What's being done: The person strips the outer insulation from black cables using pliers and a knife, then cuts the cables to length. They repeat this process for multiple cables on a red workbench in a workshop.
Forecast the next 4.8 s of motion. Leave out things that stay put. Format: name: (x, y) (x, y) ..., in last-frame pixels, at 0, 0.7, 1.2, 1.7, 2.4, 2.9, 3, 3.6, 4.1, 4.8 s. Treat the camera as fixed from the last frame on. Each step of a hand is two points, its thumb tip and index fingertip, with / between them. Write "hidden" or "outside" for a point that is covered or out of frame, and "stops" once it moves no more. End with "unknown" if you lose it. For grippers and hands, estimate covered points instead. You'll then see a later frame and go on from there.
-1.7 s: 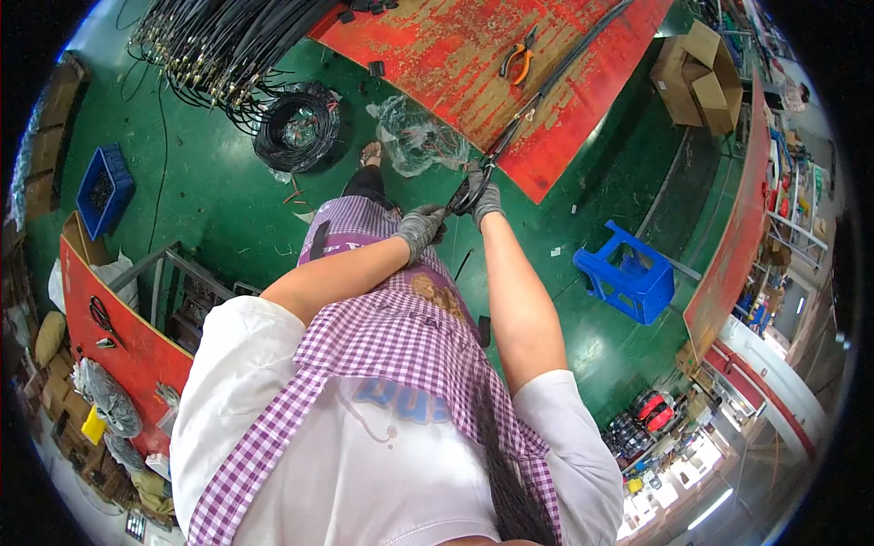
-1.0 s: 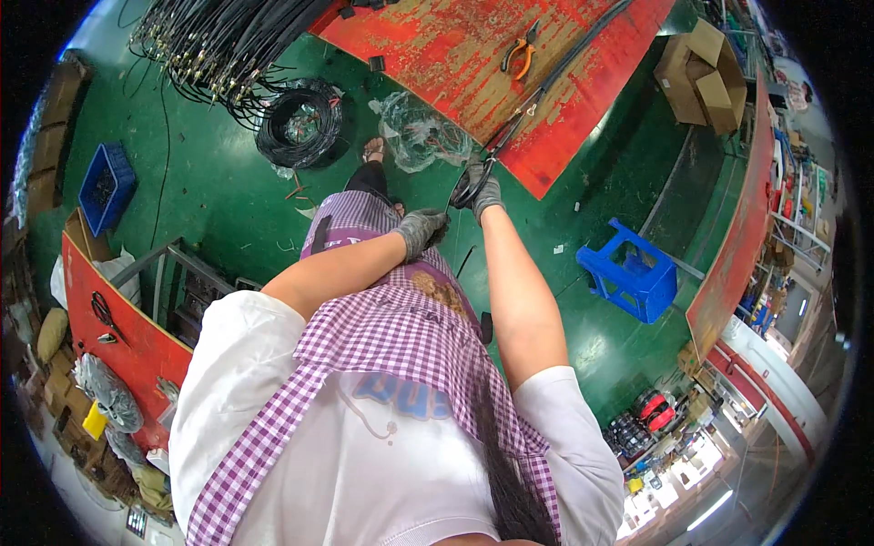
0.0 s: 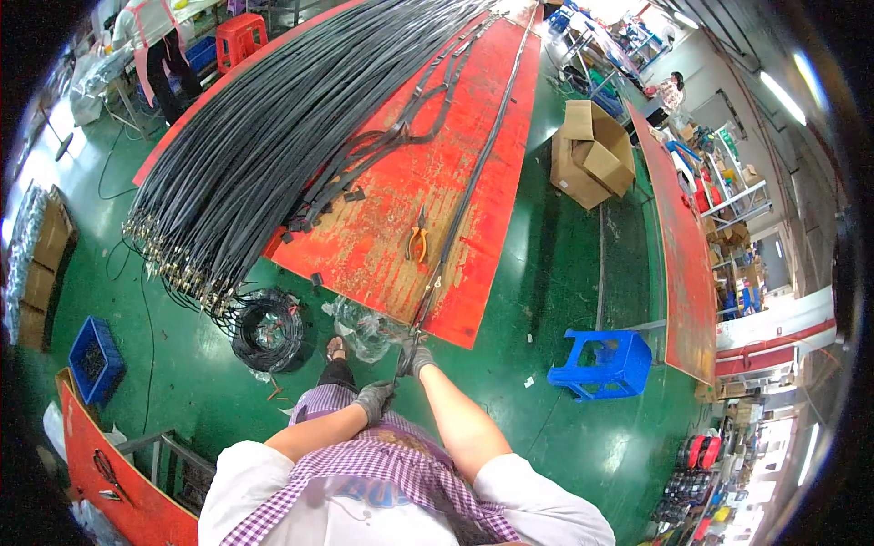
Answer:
black sleeved cable with metal terminals: (468, 195) (470, 193) (454, 192) (463, 194) (447, 192) (452, 200) (452, 200) (456, 201) (442, 199) (445, 196)

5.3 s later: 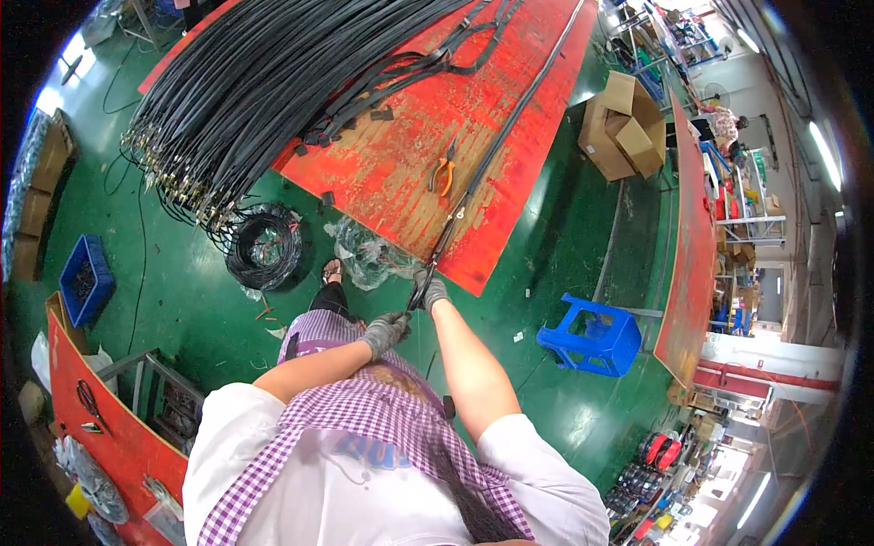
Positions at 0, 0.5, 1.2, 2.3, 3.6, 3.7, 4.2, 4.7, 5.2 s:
large black scissors: (422, 285) (423, 286) (460, 345) (429, 315) (392, 183) stops
black sleeved cable with metal terminals: (500, 139) (484, 157) (486, 164) (488, 157) (554, 82) (560, 51) outside (366, 12) (313, 41)
left hand: (407, 318)/(411, 316) (404, 317)/(407, 317) (399, 311)/(403, 314) (384, 308)/(386, 312) (498, 162)/(501, 170) (506, 105)/(511, 114) outside (278, 74)/(274, 84) (244, 126)/(256, 117)
right hand: (418, 264)/(414, 286) (417, 268)/(416, 282) (455, 353)/(458, 350) (423, 321)/(431, 328) (404, 335)/(405, 333) (411, 316)/(410, 316) (408, 269)/(399, 275) (412, 267)/(403, 275) (405, 255)/(402, 253)

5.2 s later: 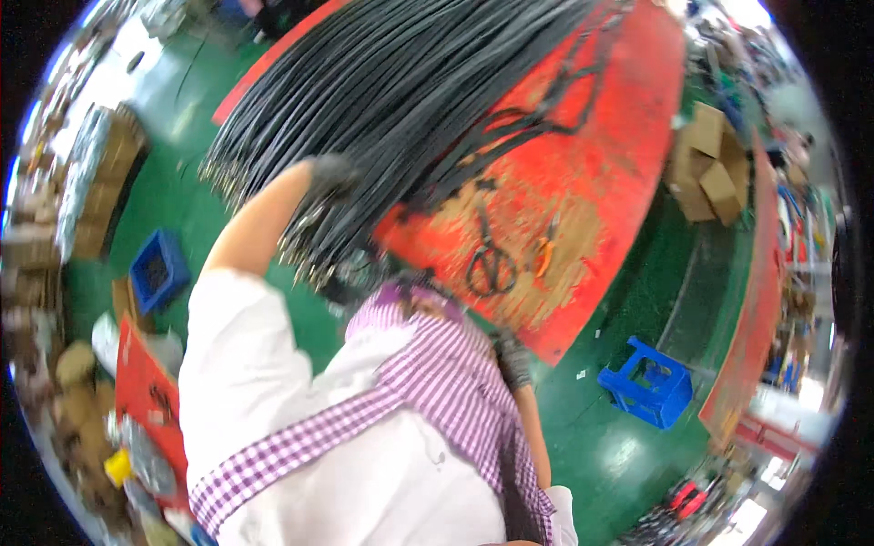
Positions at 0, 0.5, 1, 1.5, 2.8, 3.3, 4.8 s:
black sleeved cable with metal terminals: (417, 102) (401, 160) (404, 165) hidden hidden hidden hidden
left hand: (345, 193)/(357, 182) (339, 225)/(348, 214) (351, 228)/(343, 226) (410, 247)/(409, 235) (578, 393)/(572, 388) (558, 406)/(554, 401) (541, 365)/(542, 364)
right hand: (498, 340)/(496, 335) (512, 345)/(501, 348) (507, 351)/(498, 350) (509, 321)/(503, 310) (520, 433)/(513, 429) (504, 442)/(499, 443) (568, 398)/(569, 392)

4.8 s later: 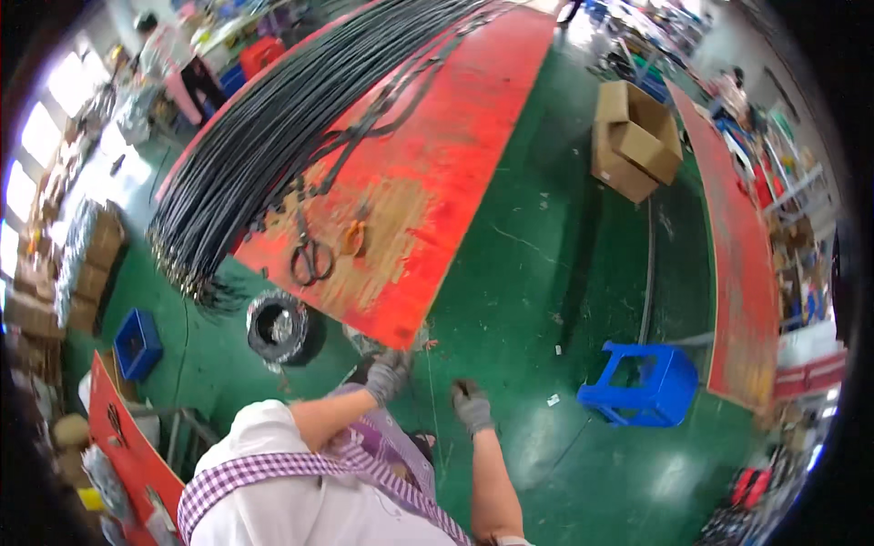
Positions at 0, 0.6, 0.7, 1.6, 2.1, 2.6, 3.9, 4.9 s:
flat black cable sleeve: (355, 143) (355, 143) (363, 137) (394, 22) (422, 113) (473, 142) hidden hidden
left hand: (406, 363)/(409, 363) (376, 295)/(372, 292) (378, 297)/(375, 294) (374, 293)/(372, 288) (370, 290)/(367, 289) (403, 351)/(409, 347) (562, 452)/(560, 448) (493, 441)/(489, 434)
right hand: (450, 395)/(455, 389) (345, 181)/(361, 177) (338, 182)/(354, 180) (383, 50)/(384, 57) (394, 202)/(391, 205) (422, 420)/(445, 413) (510, 513)/(499, 515) (556, 459)/(560, 461)

